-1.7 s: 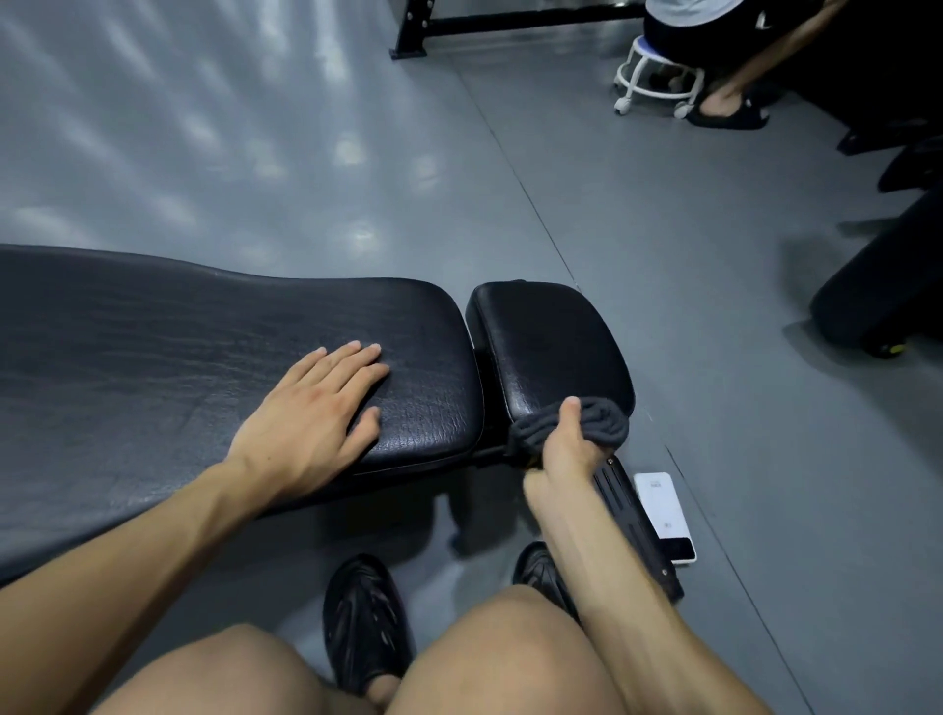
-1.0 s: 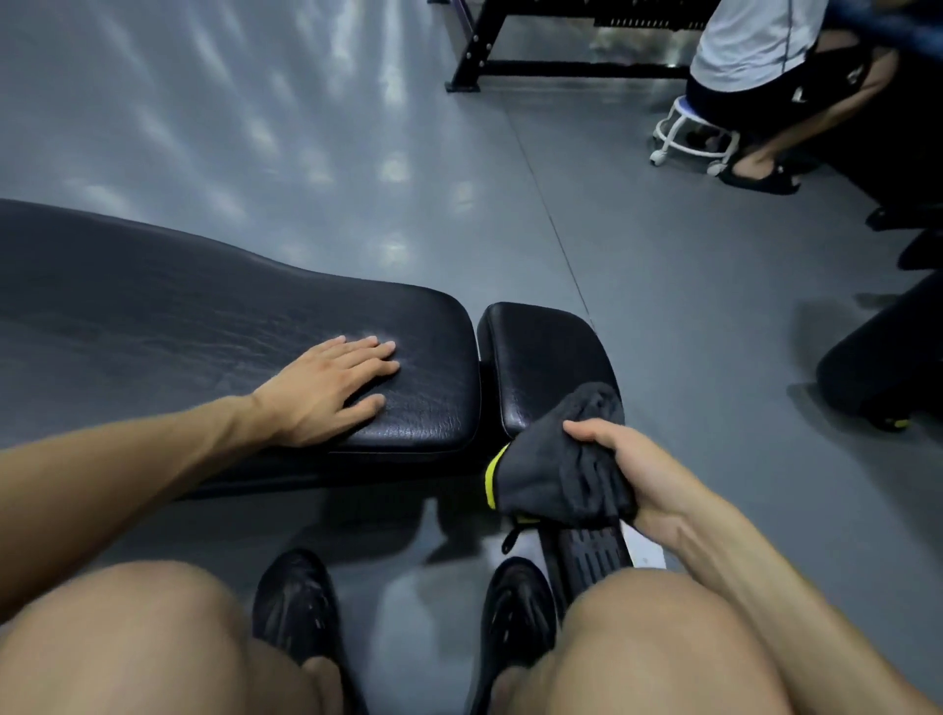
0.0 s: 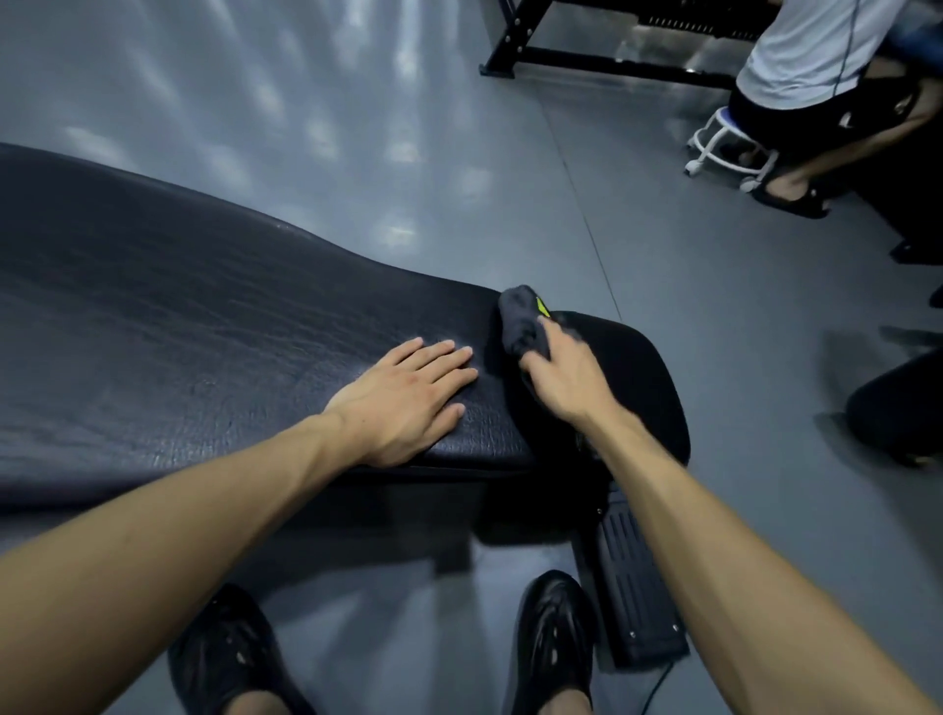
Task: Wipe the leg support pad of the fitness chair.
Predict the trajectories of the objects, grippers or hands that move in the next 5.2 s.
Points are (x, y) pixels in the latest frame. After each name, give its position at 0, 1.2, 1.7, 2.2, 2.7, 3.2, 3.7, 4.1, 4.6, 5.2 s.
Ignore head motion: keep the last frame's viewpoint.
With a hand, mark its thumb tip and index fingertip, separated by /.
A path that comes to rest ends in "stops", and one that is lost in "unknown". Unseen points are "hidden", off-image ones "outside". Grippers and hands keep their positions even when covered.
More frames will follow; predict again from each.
dark gray cloth with yellow trim: (523, 324) (539, 547) (376, 491) (541, 445) (457, 451) (339, 436) (327, 434) (403, 439) (399, 442) (254, 437)
left hand: (465, 403)/(475, 362) (426, 428)/(450, 393) (244, 455)/(271, 402) (165, 421)/(205, 399) (147, 399)/(187, 380) (125, 408)/(162, 392) (87, 402)/(131, 388) (56, 401)/(102, 382) outside outside
right hand: (528, 359)/(528, 330) (556, 540)/(543, 534) (384, 489)/(385, 491) (498, 492)/(541, 427) (442, 510)/(447, 409) (310, 501)/(298, 398) (270, 493)/(260, 401) (380, 492)/(376, 402) (390, 483)/(365, 420) (217, 506)/(172, 422)

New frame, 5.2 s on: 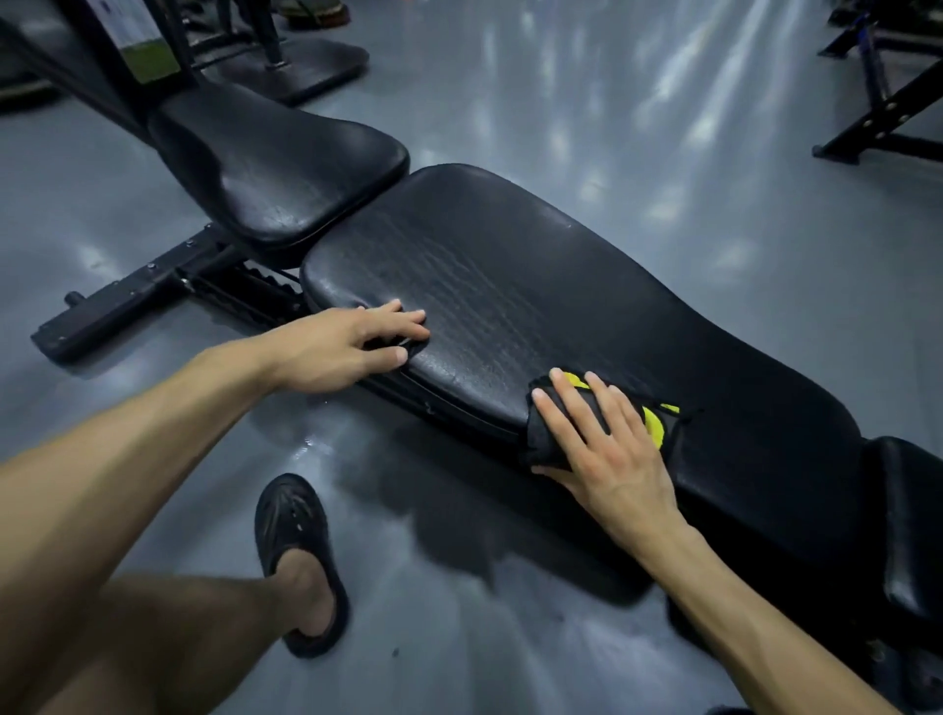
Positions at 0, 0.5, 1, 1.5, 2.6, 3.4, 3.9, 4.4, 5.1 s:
dark gray cloth with yellow trim: (592, 423) (596, 439) (570, 429) (486, 395) (380, 314) (331, 272) (324, 268) (330, 268) (340, 250)
left hand: (405, 356)/(433, 331) (365, 322)/(383, 288) (334, 284)/(362, 276) (325, 266)/(347, 264) (276, 232)/(308, 247) (256, 146)/(279, 165) (285, 145)/(297, 168) (266, 160)/(290, 178) (246, 143)/(274, 149)
right hand: (540, 460)/(549, 387) (571, 462)/(584, 397) (553, 456)/(558, 389) (468, 435)/(475, 355) (317, 322)/(312, 247) (282, 276)/(290, 193) (274, 271)/(341, 213) (284, 246)/(342, 198) (328, 201)/(351, 185)

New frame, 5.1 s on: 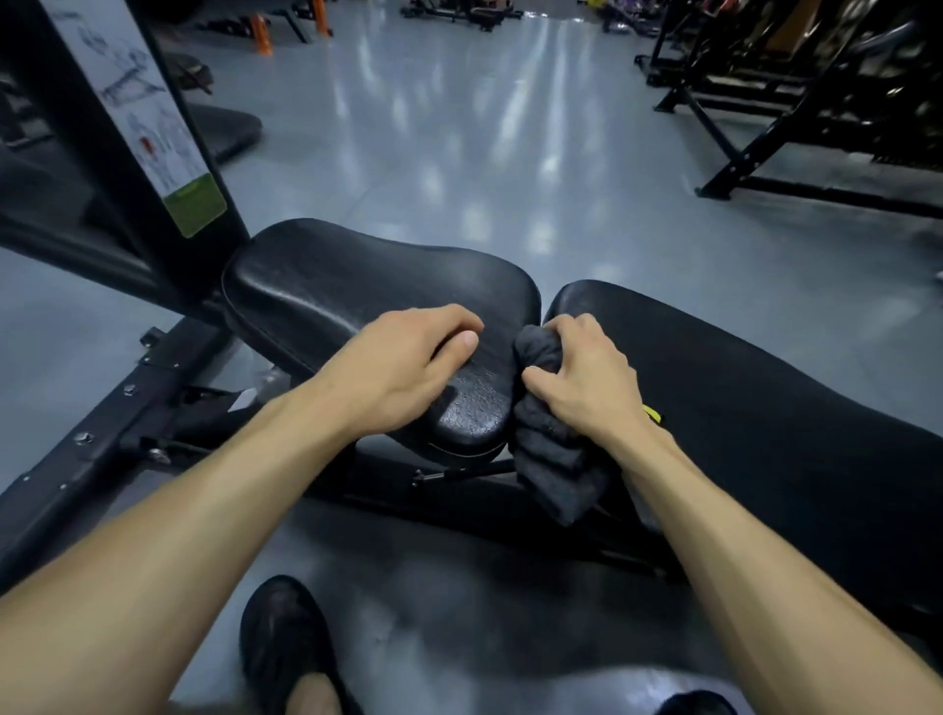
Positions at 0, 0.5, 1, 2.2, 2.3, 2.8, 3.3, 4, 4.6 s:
dark gray cloth with yellow trim: (560, 427) (560, 316) (587, 272) (578, 442) (597, 421) (482, 427) (403, 391) (323, 336) (295, 317)
left hand: (468, 332)/(479, 326) (467, 326)/(481, 327) (443, 299)/(449, 307) (409, 330)/(420, 334) (392, 336)/(408, 332) (341, 281)/(356, 279) (267, 273)/(290, 263) (167, 226)/(208, 237) (75, 191)/(136, 216)
right hand: (532, 371)/(542, 342) (539, 279)/(546, 265) (596, 231)/(611, 232) (535, 474)/(549, 387) (587, 409)/(617, 353) (443, 485)/(464, 372) (351, 429)/(355, 332) (274, 383)/(265, 274) (235, 362)/(243, 254)

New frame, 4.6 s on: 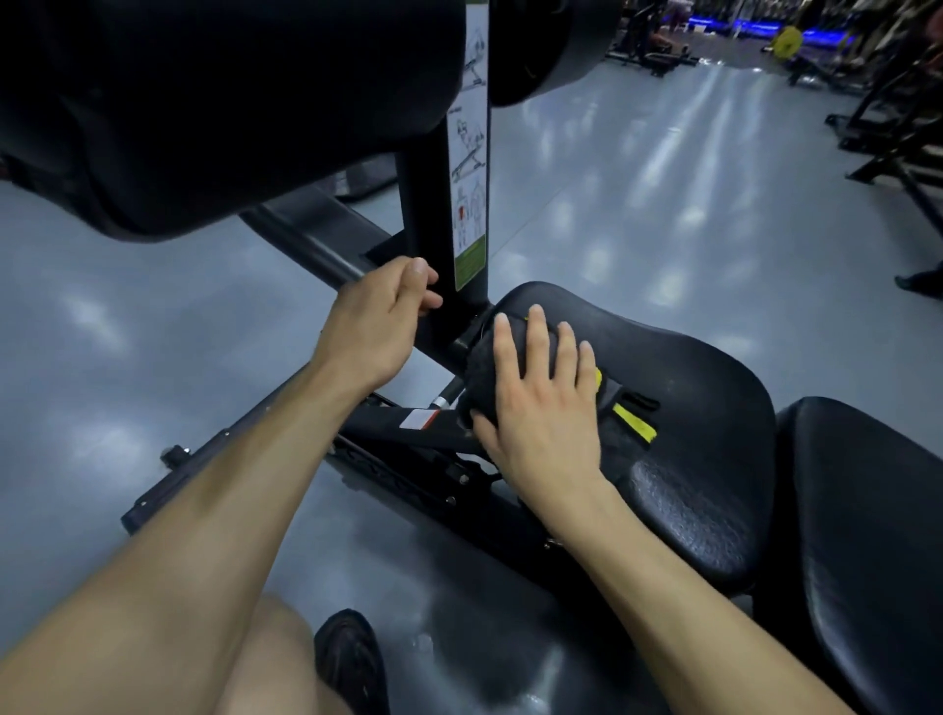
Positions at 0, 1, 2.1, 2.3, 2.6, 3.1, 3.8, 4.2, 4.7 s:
dark gray cloth with yellow trim: (542, 391) (506, 322) (577, 319) (637, 335) (569, 320) (679, 357) (654, 346) (726, 372) (753, 412)
left hand: (417, 257)/(439, 276) (449, 244)/(467, 265) (509, 315)/(517, 297) (505, 329)/(516, 294) (513, 307)/(523, 283) (558, 324)/(564, 310) (590, 321)/(596, 321) (629, 336)/(625, 326) (619, 333)/(622, 330)
right hand: (476, 419)/(512, 322) (493, 276)/(499, 275) (572, 268)/(569, 296) (621, 285)/(626, 319) (543, 259)/(568, 298) (676, 306)/(673, 330) (646, 305)/(645, 324) (720, 329)/(731, 369) (748, 396)/(789, 405)

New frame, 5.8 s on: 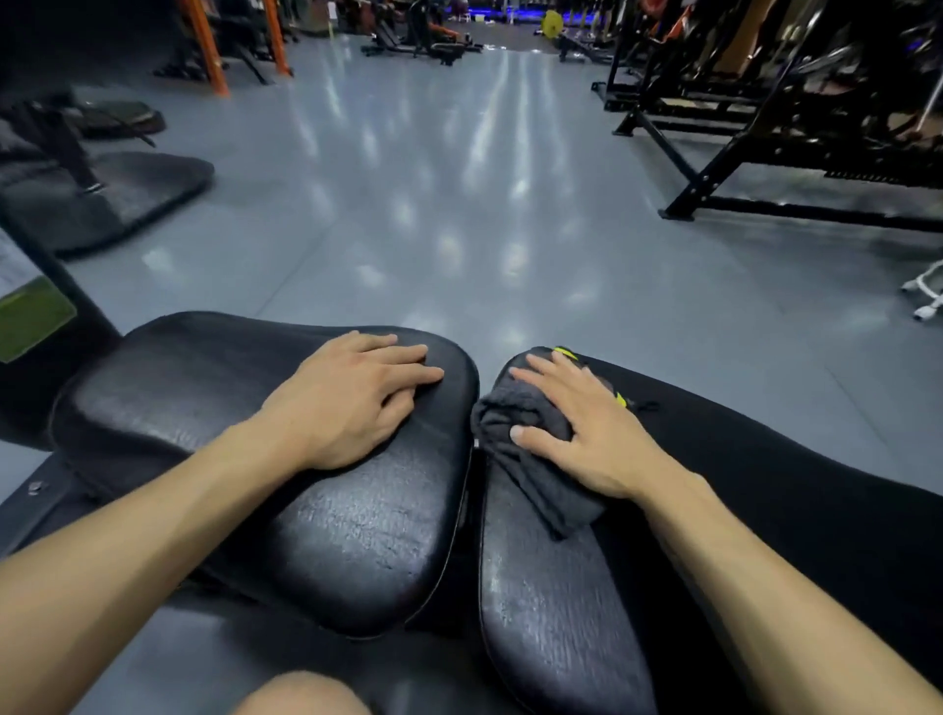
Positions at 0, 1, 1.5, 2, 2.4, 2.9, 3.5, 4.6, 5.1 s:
dark gray cloth with yellow trim: (545, 442) (605, 372) (612, 378) (724, 433) (665, 425) (661, 401) (679, 408) (543, 336) (670, 379)
left hand: (410, 387)/(440, 373) (413, 382)/(439, 367) (412, 388)/(435, 370) (579, 425)/(582, 388) (582, 421)/(587, 383) (582, 423)/(583, 390) (585, 424)/(583, 391) (571, 424)/(573, 395) (574, 428)/(575, 399)
right hand: (518, 430)/(511, 372) (576, 336)/(601, 373) (594, 346)/(605, 370) (700, 409)/(730, 394) (636, 405)/(644, 363) (663, 425)/(680, 396) (682, 399)/(712, 416) (537, 344)/(549, 361) (636, 376)/(639, 379)

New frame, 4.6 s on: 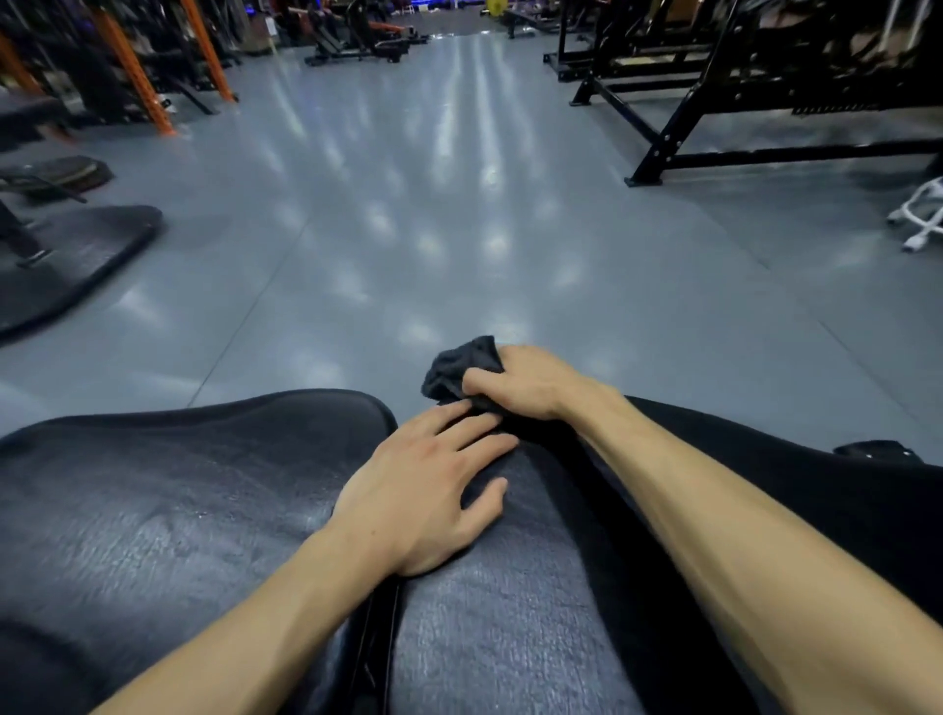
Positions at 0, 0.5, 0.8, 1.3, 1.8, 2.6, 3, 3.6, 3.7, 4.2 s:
dark gray cloth with yellow trim: (469, 372) (622, 396) (705, 408) (709, 410) (718, 418) (836, 471) outside (739, 423) (764, 429) (884, 462)
left hand: (500, 482)/(506, 440) (504, 487)/(510, 443) (506, 487)/(512, 442) (623, 460)/(630, 429) (633, 462)/(635, 431) (672, 477)/(640, 427) (709, 494)/(659, 432) (695, 485)/(657, 428) (695, 484)/(656, 428) (738, 490)/(696, 443)
right hand: (460, 384)/(482, 397) (580, 403)/(592, 397) (697, 422)/(702, 418) (677, 411)/(698, 432) (693, 425)/(703, 418) (833, 504)/(802, 441) outside/(929, 508) (725, 434)/(729, 435) (765, 448)/(752, 445) (870, 473)/(836, 438)

